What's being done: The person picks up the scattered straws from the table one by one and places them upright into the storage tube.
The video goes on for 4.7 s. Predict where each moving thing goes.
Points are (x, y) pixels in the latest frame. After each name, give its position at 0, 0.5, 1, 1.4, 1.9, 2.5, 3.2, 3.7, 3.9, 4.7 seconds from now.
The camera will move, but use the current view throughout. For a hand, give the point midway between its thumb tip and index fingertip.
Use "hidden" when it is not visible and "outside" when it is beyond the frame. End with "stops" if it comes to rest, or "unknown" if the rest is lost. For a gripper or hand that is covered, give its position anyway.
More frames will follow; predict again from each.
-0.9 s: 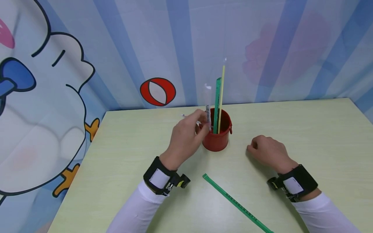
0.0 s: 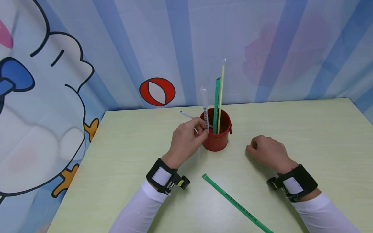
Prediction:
white paper-wrapped straw with printed text: hidden (203, 117) (203, 117) (209, 107) stops
green wrapped straw: (238, 205) (238, 205) (238, 205) (238, 205) (238, 205) (238, 205) (239, 206) (240, 207) (237, 206) (232, 198)

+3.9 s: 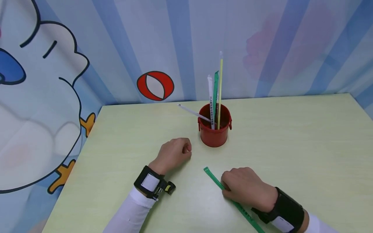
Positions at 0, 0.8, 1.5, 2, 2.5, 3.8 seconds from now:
green wrapped straw: (235, 203) (231, 195) (231, 149) (234, 118) (239, 100) (233, 97)
right hand: (224, 186) (222, 178) (227, 140) (233, 116) (237, 101) (231, 94)

